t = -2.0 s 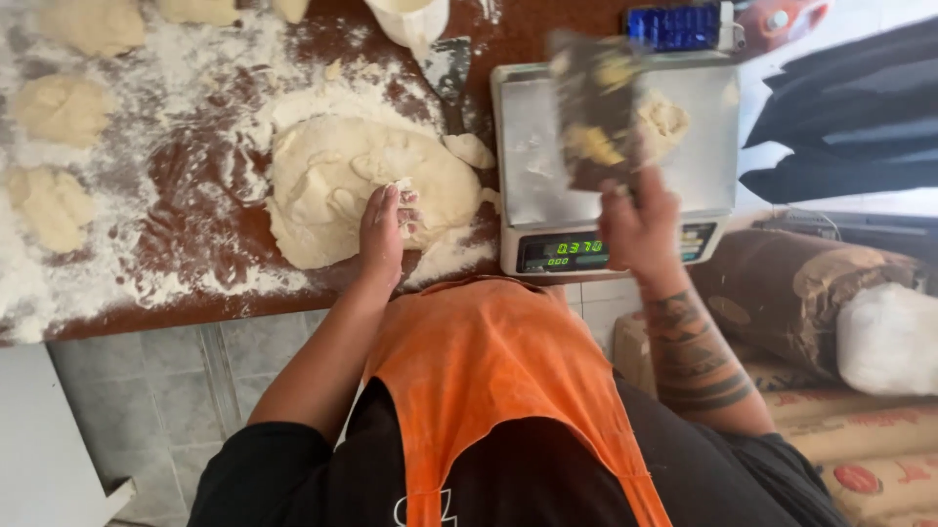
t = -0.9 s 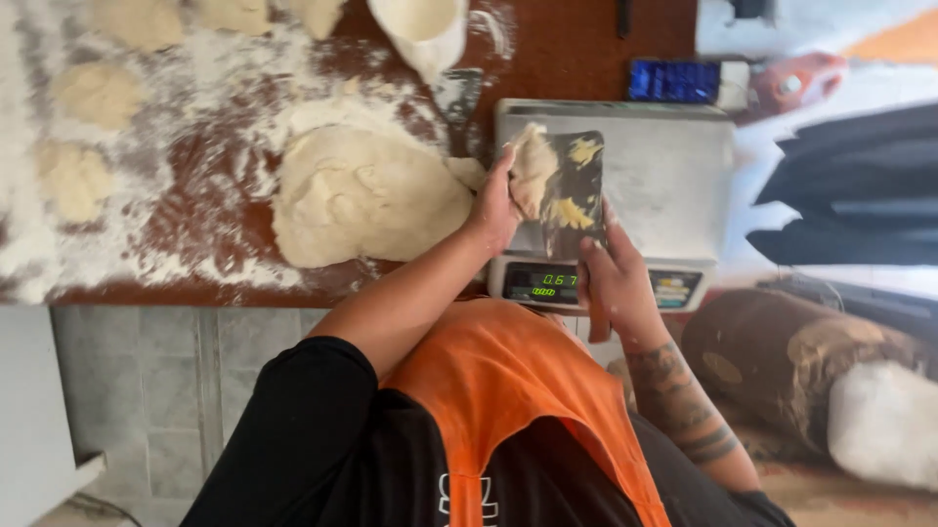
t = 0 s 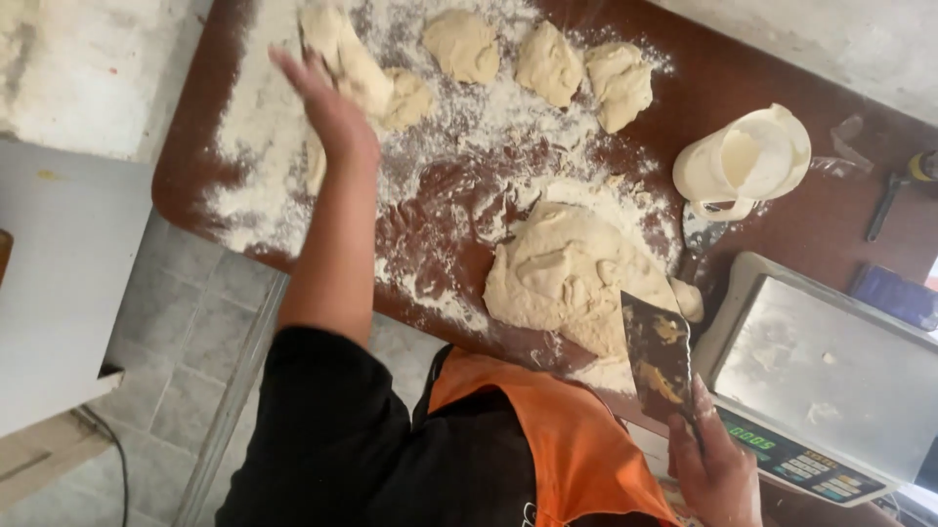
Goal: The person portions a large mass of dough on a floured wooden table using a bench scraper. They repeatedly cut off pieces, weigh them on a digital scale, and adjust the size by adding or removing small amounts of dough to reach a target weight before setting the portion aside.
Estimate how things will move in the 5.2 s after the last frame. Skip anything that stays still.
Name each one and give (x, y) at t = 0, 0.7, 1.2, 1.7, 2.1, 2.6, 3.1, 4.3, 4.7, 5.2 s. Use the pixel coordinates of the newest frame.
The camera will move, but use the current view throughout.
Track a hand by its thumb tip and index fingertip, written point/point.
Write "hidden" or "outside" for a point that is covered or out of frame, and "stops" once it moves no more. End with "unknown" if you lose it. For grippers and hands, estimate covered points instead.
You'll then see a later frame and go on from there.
metal bench scraper: (658, 359) (613, 327) (535, 281) (522, 242) (541, 318) (581, 280) (874, 438) (931, 427) outside outside
dough portion: hidden hidden (520, 294) (507, 300) (495, 301) (481, 282) (710, 325) (830, 370) stops
left hand: (283, 61)/(289, 54) (515, 284)/(508, 237) (523, 314)/(515, 268) (492, 320)/(487, 290) (492, 330)/(461, 267) (487, 291)/(479, 267) (755, 347)/(758, 298) (724, 382)/(695, 354) (679, 384)/(678, 360) (687, 371)/(693, 361)
right hand: (679, 426)/(698, 378) (618, 387)/(639, 340) (549, 339)/(548, 310) (532, 289)/(537, 260) (557, 367)/(555, 325) (583, 337)/(606, 293) (830, 484)/(899, 476) (914, 486)/outside (924, 503)/outside (925, 524)/outside

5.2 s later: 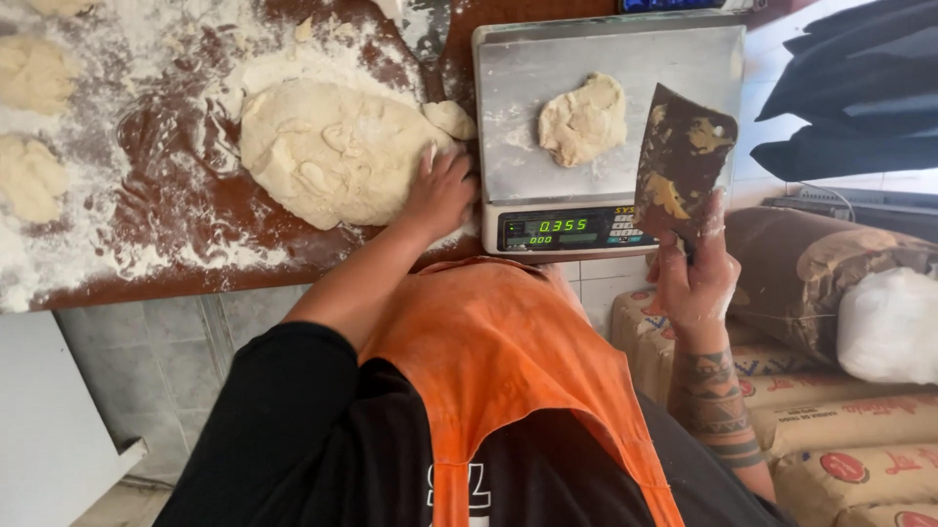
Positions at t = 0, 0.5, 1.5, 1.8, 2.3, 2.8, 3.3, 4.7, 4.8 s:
metal bench scraper: (683, 165) (677, 169) (684, 162) (683, 175) (484, 215) (444, 206) (483, 211) (690, 195) (691, 200)
small dough scrap: (464, 169) (459, 165) (529, 161) (529, 161) (529, 161) (529, 161) (529, 161) (529, 161) (523, 156)
left hand: (466, 201)/(468, 188) (466, 159)/(477, 141) (430, 194)/(419, 174) (424, 142)/(421, 122) (355, 273)/(350, 258) (297, 171)/(281, 148) (322, 137)/(306, 127) (523, 182)/(528, 121) (519, 173)/(519, 137)
right hand: (674, 237)/(718, 189) (673, 238)/(710, 191) (674, 237)/(715, 187) (671, 247)/(713, 197) (529, 262)/(520, 217) (491, 256)/(478, 211) (517, 273)/(524, 223) (687, 262)/(723, 216) (687, 264)/(722, 219)

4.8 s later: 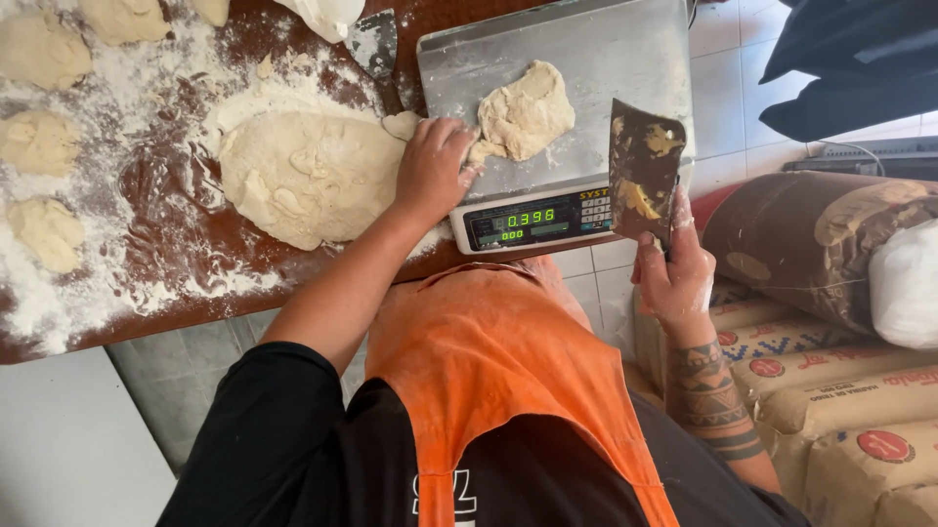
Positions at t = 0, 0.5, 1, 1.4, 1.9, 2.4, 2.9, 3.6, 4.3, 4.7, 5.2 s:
metal bench scraper: (645, 173) (646, 175) (663, 167) (656, 175) (592, 166) (301, 186) (235, 194) (263, 208) (241, 212) (223, 208) (212, 191)
dough portion: (526, 111) (526, 111) (535, 112) (554, 94) (387, 109) (84, 265) outside stops
dough portion: hidden hidden hidden hidden hidden hidden hidden hidden hidden (287, 211) (272, 240)
left hand: (477, 170)/(469, 134) (521, 122)/(513, 102) (503, 110)/(503, 74) (576, 114)/(564, 65) (304, 90)/(351, 71) outside/(14, 268) outside (185, 206)/(146, 168) (258, 234)/(239, 197) (246, 235)/(216, 206) (227, 276)/(181, 261)
right hand: (651, 240)/(679, 189) (652, 240)/(681, 192) (663, 234)/(692, 183) (658, 241)/(686, 190) (595, 232)/(616, 176) (329, 248)/(327, 190) (255, 263)/(254, 226) (273, 266)/(283, 211) (261, 259)/(262, 208) (246, 256)/(247, 220) (239, 241)/(225, 193)

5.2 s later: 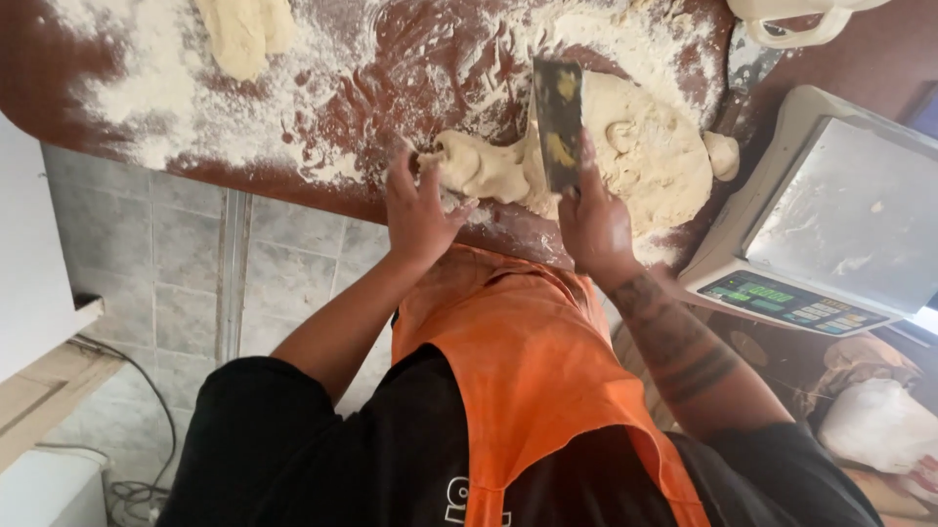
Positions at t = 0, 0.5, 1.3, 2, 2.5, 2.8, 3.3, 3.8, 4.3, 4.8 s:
metal bench scraper: (558, 126) (521, 178) (790, 277) outside outside (935, 271) (880, 219) (922, 241) outside outside
dough portion: (481, 167) (486, 174) (553, 112) (855, 201) stops
left hand: (468, 203)/(438, 165) (493, 203)/(501, 141) (565, 104)/(616, 86) outside (804, 243)/(785, 214) (837, 242)/(876, 198) (805, 230)/(820, 208) (737, 206)/(729, 201) (722, 213)/(714, 147) (767, 234)/(753, 195)
right hand: (554, 195)/(572, 137) (519, 244)/(529, 230) (756, 343)/(826, 301) (896, 402)/outside (925, 357)/outside (901, 324)/outside (847, 284)/(894, 236) (896, 301)/outside outside outside

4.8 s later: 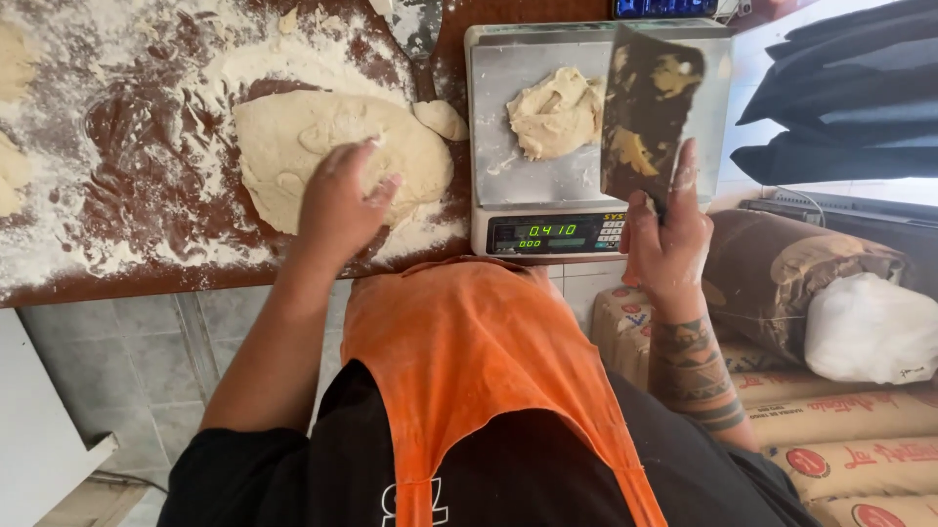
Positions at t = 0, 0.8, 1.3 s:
metal bench scraper: (649, 117) (523, 111) (447, 123)
left hand: (397, 180)/(376, 150) (458, 169)/(444, 140) (392, 114)/(434, 114)
right hand: (645, 201)/(685, 144) (552, 178)/(542, 120) (490, 174)/(482, 146)

